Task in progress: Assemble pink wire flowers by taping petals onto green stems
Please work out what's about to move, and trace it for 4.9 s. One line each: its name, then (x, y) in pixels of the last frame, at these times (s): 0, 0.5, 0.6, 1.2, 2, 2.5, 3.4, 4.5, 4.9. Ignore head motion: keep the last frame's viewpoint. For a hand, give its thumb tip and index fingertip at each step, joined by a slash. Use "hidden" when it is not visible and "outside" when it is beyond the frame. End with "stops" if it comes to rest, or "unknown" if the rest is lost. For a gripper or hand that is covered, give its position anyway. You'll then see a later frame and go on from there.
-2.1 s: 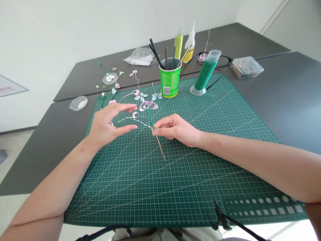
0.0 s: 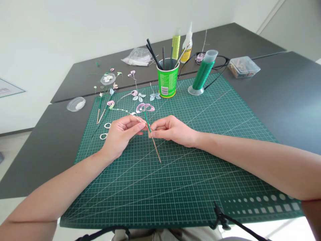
pink wire flower with green stem and beaded sprig: (147, 123) (147, 123) (148, 123) (147, 123) (143, 118) (143, 117) (144, 116) (175, 168) (176, 170)
left hand: (147, 124)/(144, 125) (148, 124)/(144, 123) (148, 125)/(146, 122) (152, 130)/(151, 132) (148, 124)/(145, 125) (146, 124)/(144, 123) (148, 122)/(144, 124) (165, 168)/(173, 178) (164, 167)/(170, 163)
right hand: (144, 140)/(154, 139) (145, 142)/(152, 139) (145, 141)/(152, 139) (145, 141)/(148, 143) (150, 129)/(150, 132) (149, 132)/(146, 130) (164, 110)/(167, 122) (157, 112)/(174, 123) (156, 110)/(173, 120)

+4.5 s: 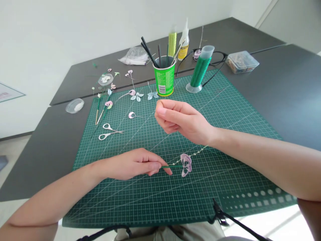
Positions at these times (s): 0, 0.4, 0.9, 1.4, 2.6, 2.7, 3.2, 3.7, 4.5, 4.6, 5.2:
pink wire flower with green stem and beaded sprig: (173, 166) (174, 168) (163, 140) (140, 111) (148, 117) (147, 114) (144, 113) (144, 113) (157, 127) (157, 127) (149, 116)
left hand: (163, 166)/(172, 177) (162, 166)/(168, 162) (148, 144)/(145, 137) (136, 120)/(139, 118) (139, 126)/(142, 125) (136, 123)/(140, 122) (135, 121)/(137, 120) (136, 121)/(138, 121) (144, 132)/(148, 135) (144, 132)/(148, 135) (139, 125)/(142, 122)
right hand: (151, 111)/(170, 121) (151, 108)/(169, 118) (150, 109)/(166, 115) (154, 112)/(167, 117) (152, 103)/(163, 112) (152, 103)/(164, 111) (153, 108)/(165, 116) (158, 95)/(164, 105) (150, 114)/(152, 120) (150, 111)/(153, 120) (156, 101)/(152, 107)

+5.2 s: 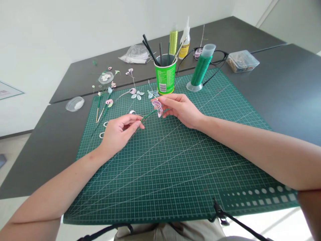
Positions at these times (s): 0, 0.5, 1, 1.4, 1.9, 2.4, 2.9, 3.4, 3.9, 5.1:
pink wire flower with green stem and beaded sprig: (150, 114) (155, 119) (153, 116) (148, 112) (146, 112) (153, 120) (164, 143) (164, 148) (167, 149) (142, 108)
left hand: (140, 123)/(143, 121) (143, 126)/(147, 125) (142, 125)/(145, 123) (141, 122)/(144, 120) (143, 122)/(144, 121) (148, 128)/(149, 128) (154, 146)/(153, 150) (153, 150)/(152, 157) (152, 149)/(151, 154) (139, 118)/(136, 121)
right hand: (157, 99)/(154, 105) (154, 105)/(153, 109) (158, 97)/(152, 107) (153, 129)/(142, 119) (149, 137)/(150, 139) (149, 142)/(156, 148) (149, 135)/(145, 142) (148, 123)/(145, 128) (149, 116)/(148, 122) (152, 136)/(156, 139)

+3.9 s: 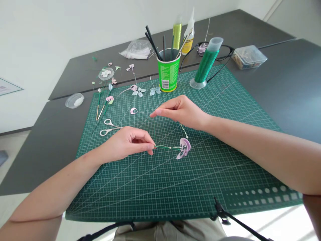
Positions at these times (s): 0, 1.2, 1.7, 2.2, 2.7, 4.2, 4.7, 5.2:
pink wire flower with green stem and beaded sprig: (170, 147) (145, 104) (151, 112) (169, 138) (171, 143) (158, 117) (159, 119) (156, 117)
left hand: (155, 147)/(153, 152) (141, 115)/(138, 118) (144, 119)/(145, 119) (155, 140)/(157, 144) (155, 145)/(155, 149) (141, 126)/(147, 126) stops
right hand: (152, 113)/(150, 119) (155, 134)/(158, 137) (153, 147)/(149, 151) (158, 108)/(158, 118) (155, 108)/(153, 113) unknown

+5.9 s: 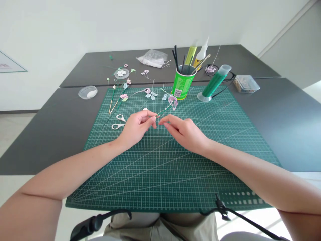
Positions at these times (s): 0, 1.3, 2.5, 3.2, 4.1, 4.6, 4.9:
pink wire flower with green stem and beaded sprig: (165, 110) (181, 130) (168, 112) (173, 127) (182, 146) (182, 144) (183, 142)
left hand: (158, 118)/(159, 120) (159, 133)/(160, 136) (159, 121)/(160, 124) (161, 131)/(162, 135) (166, 146)/(164, 148) (167, 144)/(165, 146) (167, 142)/(165, 144)
right hand: (165, 125)/(159, 126) (173, 114)/(165, 116) (165, 131)/(157, 124) (172, 134)/(166, 138) (176, 109)/(169, 113) (175, 108)/(168, 112) (174, 109)/(168, 113)

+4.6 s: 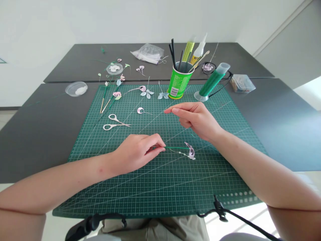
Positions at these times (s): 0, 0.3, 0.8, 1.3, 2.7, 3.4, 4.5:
pink wire flower with green stem and beaded sprig: (178, 149) (179, 146) (179, 143) (177, 141) (165, 120) (167, 125) (163, 115)
left hand: (162, 148)/(160, 150) (163, 146)/(160, 149) (160, 144)/(158, 148) (157, 140)/(158, 146) (157, 130)/(154, 129) (160, 133)/(155, 133) (157, 125)/(153, 127)
right hand: (171, 109)/(164, 113) (170, 111)/(164, 115) (167, 115)/(162, 118) (165, 115)/(161, 120) (174, 103)/(170, 106) (170, 114)/(168, 120) (158, 129)/(149, 125)

